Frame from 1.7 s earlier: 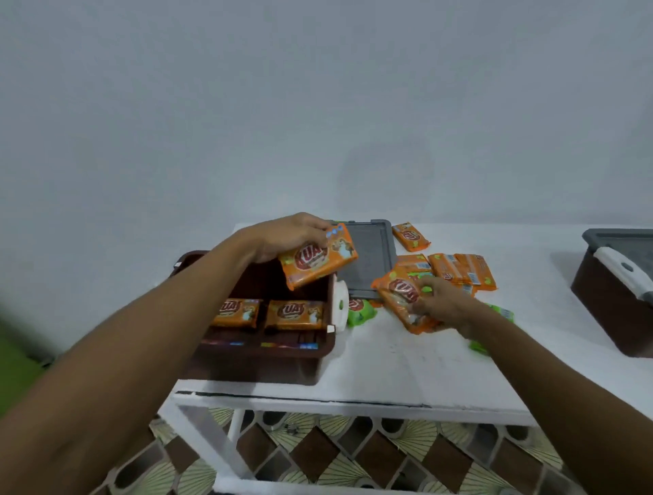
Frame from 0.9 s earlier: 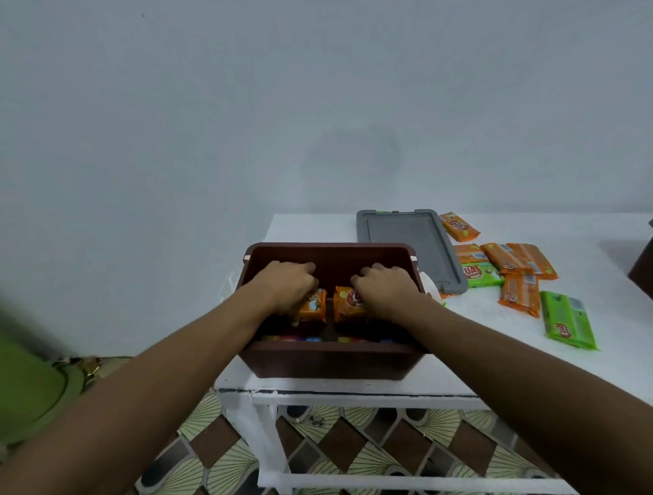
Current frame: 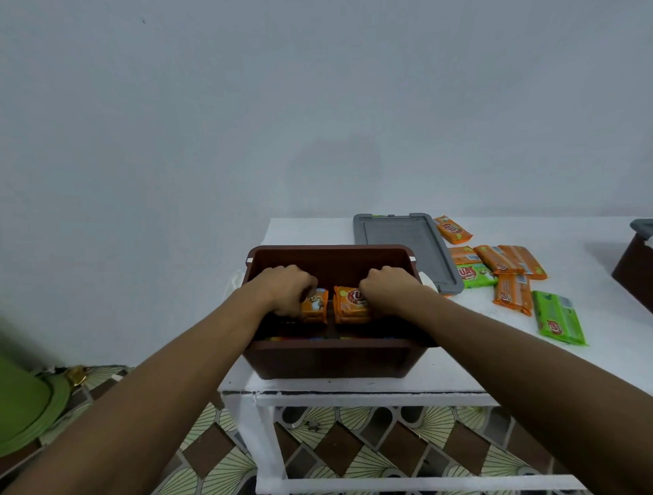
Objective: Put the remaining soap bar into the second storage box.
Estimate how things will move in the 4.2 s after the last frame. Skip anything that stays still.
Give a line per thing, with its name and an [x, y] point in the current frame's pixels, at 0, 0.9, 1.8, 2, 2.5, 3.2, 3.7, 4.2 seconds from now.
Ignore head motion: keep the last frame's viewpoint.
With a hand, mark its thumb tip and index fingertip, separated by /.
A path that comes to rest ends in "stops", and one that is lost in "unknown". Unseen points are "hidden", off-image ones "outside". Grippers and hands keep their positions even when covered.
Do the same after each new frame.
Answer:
green soap bar: [558, 316] [554, 317] [611, 302] [610, 300] [582, 277] [375, 302] [352, 336] [374, 337]
green soap bar: [473, 275] [473, 275] [507, 290] [514, 283] [514, 262] [293, 314] [298, 336] [303, 337]
left hand: [304, 315]/[310, 295] [487, 275]/[479, 265] [506, 303]/[500, 257] [518, 305]/[506, 258] [539, 264]/[523, 265] [313, 308]/[315, 298] [289, 330]/[309, 334] [331, 301]/[334, 299]
right hand: [364, 306]/[364, 289] [542, 336]/[550, 300] [602, 313]/[622, 302] [604, 312]/[615, 302] [596, 266]/[581, 266] [369, 293]/[356, 276] [369, 340]/[357, 316] [379, 297]/[370, 291]

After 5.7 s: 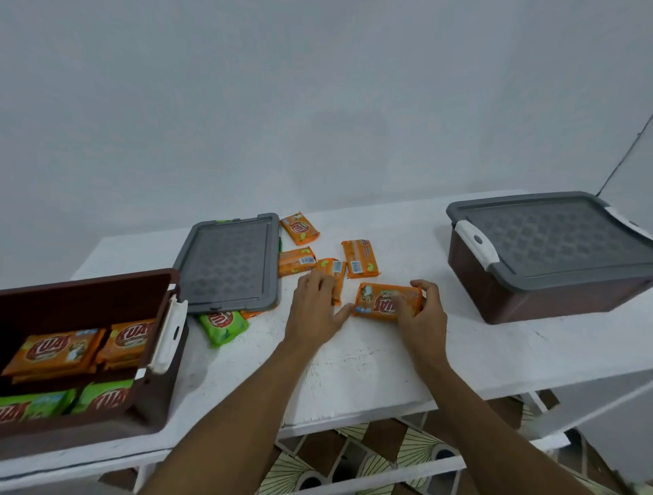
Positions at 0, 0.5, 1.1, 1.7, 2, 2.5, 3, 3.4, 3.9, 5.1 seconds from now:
orange soap bar: [331, 278] [324, 284] [326, 286] [167, 254] [41, 316] [64, 349] [61, 345] [53, 350] [40, 347] [40, 347]
orange soap bar: [388, 302] [388, 300] [390, 292] [292, 257] [138, 271] [142, 330] [145, 328] [129, 332] [135, 331] [135, 331]
orange soap bar: [296, 261] [296, 261] [296, 261] [296, 261] [296, 261] [296, 261] [296, 261] [296, 261] [296, 261] [319, 273]
orange soap bar: [360, 258] [360, 258] [360, 258] [360, 258] [360, 258] [360, 258] [360, 258] [360, 258] [360, 258] [371, 277]
left hand: [352, 300]/[334, 280] [300, 273]/[306, 278] [324, 291]/[321, 280] [170, 274]/[173, 241] [21, 341]/[60, 299] [42, 366]/[75, 321] [44, 361]/[72, 324] [51, 362]/[72, 328] [183, 284]/[191, 269] [312, 250]/[311, 272]
right hand: [398, 292]/[410, 282] [393, 299]/[416, 277] [393, 293]/[408, 277] [238, 254]/[270, 240] [56, 303]/[98, 256] [128, 335]/[124, 305] [127, 341]/[127, 308] [96, 326]/[102, 321] [300, 295]/[310, 275] [393, 258]/[390, 254]

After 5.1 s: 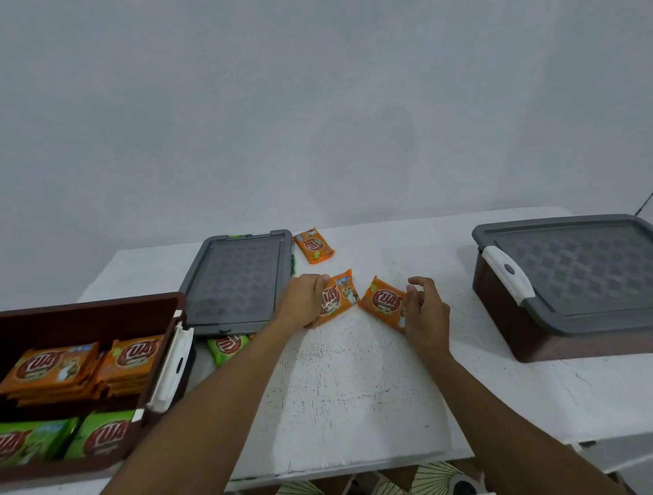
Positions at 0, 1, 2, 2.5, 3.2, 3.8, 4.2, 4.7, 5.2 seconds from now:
orange soap bar: [333, 297] [124, 314] [10, 432] [16, 431] [32, 444] stops
orange soap bar: [388, 303] [238, 301] [97, 423] [99, 424] [109, 431] stops
gray plastic box lid: [238, 282] [238, 282] [238, 282] [238, 282] [238, 282] [322, 304] [339, 317] [380, 319] [374, 312]
left hand: [326, 273]/[324, 296] [129, 297]/[147, 289] [22, 427]/[29, 426] [26, 427]/[41, 423] [51, 349]/[54, 351] [168, 267]/[168, 271] [222, 262]/[220, 265] [221, 271]/[224, 272] [201, 275]/[205, 268]
right hand: [413, 284]/[410, 280] [219, 286]/[218, 283] [92, 412]/[95, 399] [96, 406]/[102, 400] [162, 296]/[167, 298] [350, 299]/[368, 307] [299, 300]/[305, 280] [321, 290]/[331, 283] [246, 315]/[241, 293]

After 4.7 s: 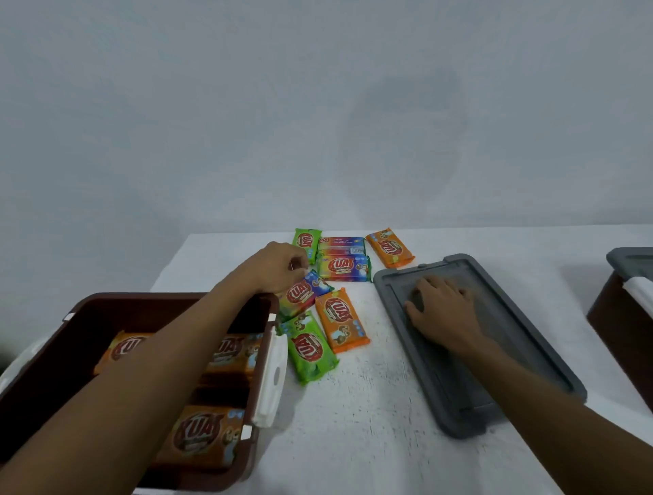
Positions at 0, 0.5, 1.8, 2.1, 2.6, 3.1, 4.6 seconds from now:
orange soap bar: hidden [256, 293] [267, 232] [270, 231] [260, 242] [231, 226] [154, 345]
rainbow soap bar: [302, 292] [302, 292] [302, 292] [302, 292] [296, 290] [313, 256] [212, 349]
orange soap bar: [342, 319] [341, 322] [355, 303] [348, 302] [350, 310] stops
left hand: [304, 269]/[305, 270] [279, 270]/[282, 263] [266, 220]/[274, 226] [274, 216]/[277, 219] [263, 227]/[266, 229] [234, 211]/[238, 212] [142, 371]/[165, 323]
right hand: [406, 300]/[415, 293] [328, 319]/[321, 294] [339, 298]/[349, 263] [330, 296]/[337, 267] [304, 304]/[293, 274] [297, 272]/[312, 246] [212, 368]/[219, 328]

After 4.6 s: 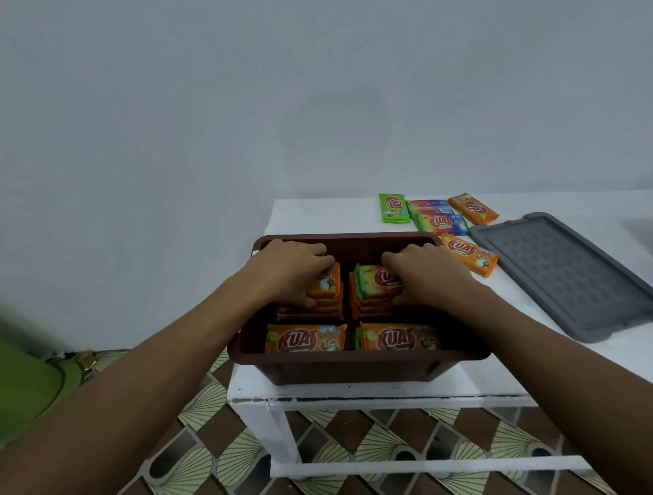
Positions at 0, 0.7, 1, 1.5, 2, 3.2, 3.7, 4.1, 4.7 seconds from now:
green soap bar: [394, 207] [394, 207] [394, 207] [397, 207] [393, 229] [371, 189] [336, 188] [305, 312] [300, 334]
green soap bar: [454, 279] [454, 279] [454, 279] [454, 279] [454, 279] [465, 229] [430, 206] [399, 316] [395, 334]
left hand: [321, 301]/[332, 261] [342, 266]/[334, 256] [382, 227]/[373, 225] [398, 216]/[408, 207] [383, 225]/[402, 210] [395, 172]/[386, 168] [364, 164]/[362, 168] [332, 298]/[331, 298] [320, 318]/[320, 327]
right hand: [385, 296]/[382, 264] [407, 231]/[413, 241] [456, 243]/[463, 245] [455, 246]/[457, 237] [449, 223]/[443, 213] [462, 220]/[465, 205] [445, 210]/[428, 197] [398, 300]/[386, 302] [397, 321]/[379, 316]

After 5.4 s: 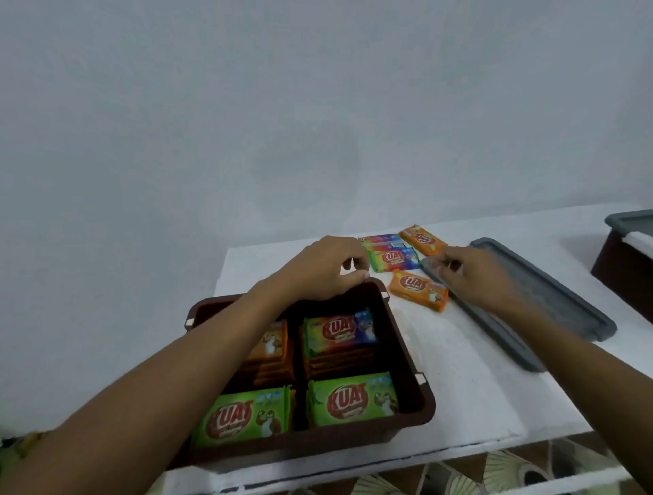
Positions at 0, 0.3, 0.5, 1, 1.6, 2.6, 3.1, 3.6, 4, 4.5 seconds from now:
orange soap bar: [418, 290] [418, 290] [423, 286] [420, 277] [395, 224] [273, 290] [263, 335] [265, 338] [267, 336] [263, 340]
orange soap bar: [423, 241] [423, 241] [423, 241] [422, 238] [427, 225] [354, 295] [326, 326] [318, 329] stops
left hand: [367, 273]/[364, 274] [406, 271]/[406, 261] [407, 284]/[415, 267] [407, 285]/[420, 259] [398, 241]/[387, 216] [281, 316]/[272, 268] [270, 362]/[276, 305] [272, 360]/[288, 319] [272, 359]/[292, 330] [269, 358]/[287, 315]
right hand: [436, 264]/[430, 270] [465, 259]/[457, 259] [467, 248]/[460, 248] [424, 240]/[428, 224] [425, 222]/[429, 216] [352, 280]/[368, 276] [320, 342]/[321, 318] [329, 350]/[293, 326] [326, 350]/[296, 330] [328, 350]/[297, 322]

